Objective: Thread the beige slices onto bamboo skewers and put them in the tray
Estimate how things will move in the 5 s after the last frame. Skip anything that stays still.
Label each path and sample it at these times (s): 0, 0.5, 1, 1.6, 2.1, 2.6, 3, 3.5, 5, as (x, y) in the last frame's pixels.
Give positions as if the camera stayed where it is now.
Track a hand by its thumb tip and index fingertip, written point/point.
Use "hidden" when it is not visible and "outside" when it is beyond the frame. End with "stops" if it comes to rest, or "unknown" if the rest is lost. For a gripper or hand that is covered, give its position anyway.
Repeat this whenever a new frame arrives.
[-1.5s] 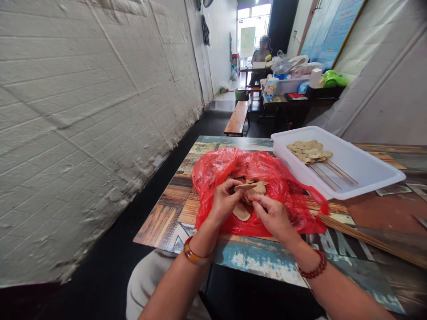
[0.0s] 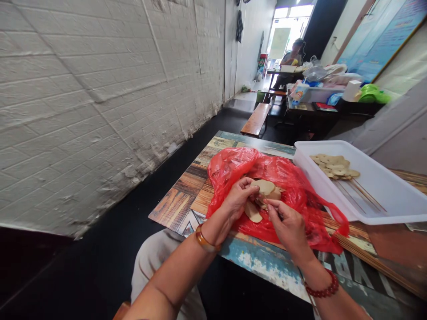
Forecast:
left hand: (261, 188)/(256, 188) (260, 188)/(257, 184) (261, 189)/(255, 188) (265, 191)/(258, 189) (264, 191)/(258, 187) (268, 193)/(259, 191) (265, 190)/(264, 189) (257, 182)/(256, 187) (265, 189)/(266, 194)

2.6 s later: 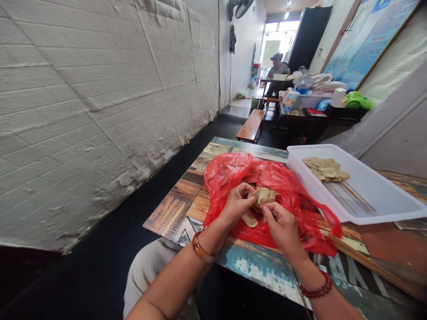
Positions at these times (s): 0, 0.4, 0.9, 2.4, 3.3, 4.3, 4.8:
bamboo skewer: (280, 238) (280, 238) (276, 232) (280, 233) (287, 219) (282, 231) (280, 230)
round beige slice: (262, 196) (261, 195) (254, 190) (263, 195) (273, 191) (258, 199) (257, 199)
left hand: (262, 197)/(254, 195) (260, 194)/(258, 194) (252, 187)/(251, 192) (260, 193)/(260, 199) (254, 198)/(257, 196) (250, 186)/(248, 184) (252, 189)/(249, 184)
right hand: (263, 207)/(260, 210) (263, 207)/(259, 210) (262, 209)/(257, 211) (266, 207)/(262, 211) (277, 202)/(273, 206) (266, 210)/(261, 212) (264, 212)/(260, 213)

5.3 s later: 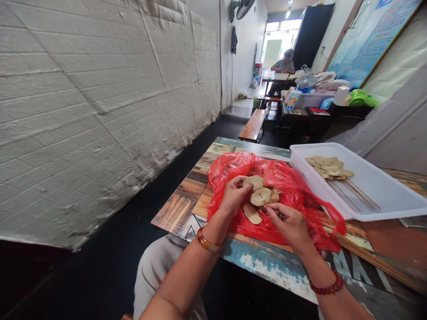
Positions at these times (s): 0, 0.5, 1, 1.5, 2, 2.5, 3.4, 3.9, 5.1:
left hand: (254, 185)/(253, 181) (256, 187)/(254, 186) (259, 189)/(255, 186) (257, 187)/(255, 190) (256, 187)/(254, 191) (254, 186)/(255, 190) (257, 188)/(257, 191) (257, 189)/(257, 190) (260, 189)/(261, 185)

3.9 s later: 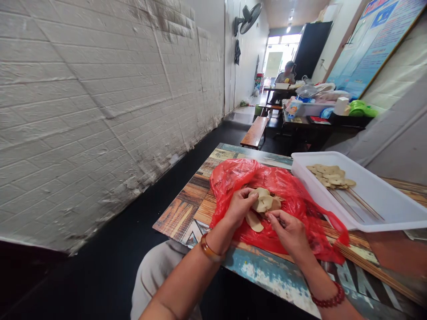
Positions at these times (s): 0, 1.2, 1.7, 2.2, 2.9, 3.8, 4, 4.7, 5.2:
bamboo skewer: (283, 231) (279, 228) (273, 234) (272, 235) (279, 229) (293, 220) (295, 220) (286, 228) (282, 230)
round beige slice: (263, 204) (264, 199) (256, 196) (259, 199) (266, 200) (281, 192) (282, 192) (267, 205) (261, 207)
round beige slice: (261, 195) (258, 191) (251, 189) (253, 191) (262, 191) (278, 184) (279, 184) (261, 195) (256, 198)
oval beige slice: (254, 222) (254, 222) (254, 222) (254, 222) (254, 222) (258, 222) (256, 214) (250, 187) (246, 185)
left hand: (260, 196)/(260, 197) (263, 196)/(263, 192) (253, 188)/(257, 187) (258, 190)/(260, 191) (256, 189)/(260, 190) (255, 216)/(256, 217) unknown
right hand: (269, 215)/(266, 219) (266, 212)/(263, 216) (262, 217)/(259, 220) (262, 216)/(261, 222) (269, 212)/(265, 216) (287, 204)/(282, 208) (288, 203)/(283, 208) (275, 216)/(271, 222) (271, 220)/(267, 224)

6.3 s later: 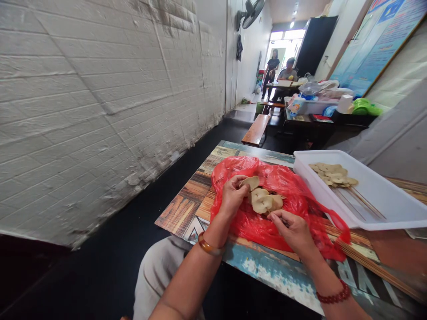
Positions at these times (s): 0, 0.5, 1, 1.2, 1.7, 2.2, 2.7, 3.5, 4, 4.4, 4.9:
left hand: (251, 186)/(250, 180) (252, 190)/(255, 179) (255, 193)/(255, 173) (257, 190)/(252, 172) (254, 185)/(252, 193) (252, 187)/(251, 193) (253, 187)/(251, 192) (254, 187)/(252, 193) (255, 188)/(254, 190) stops

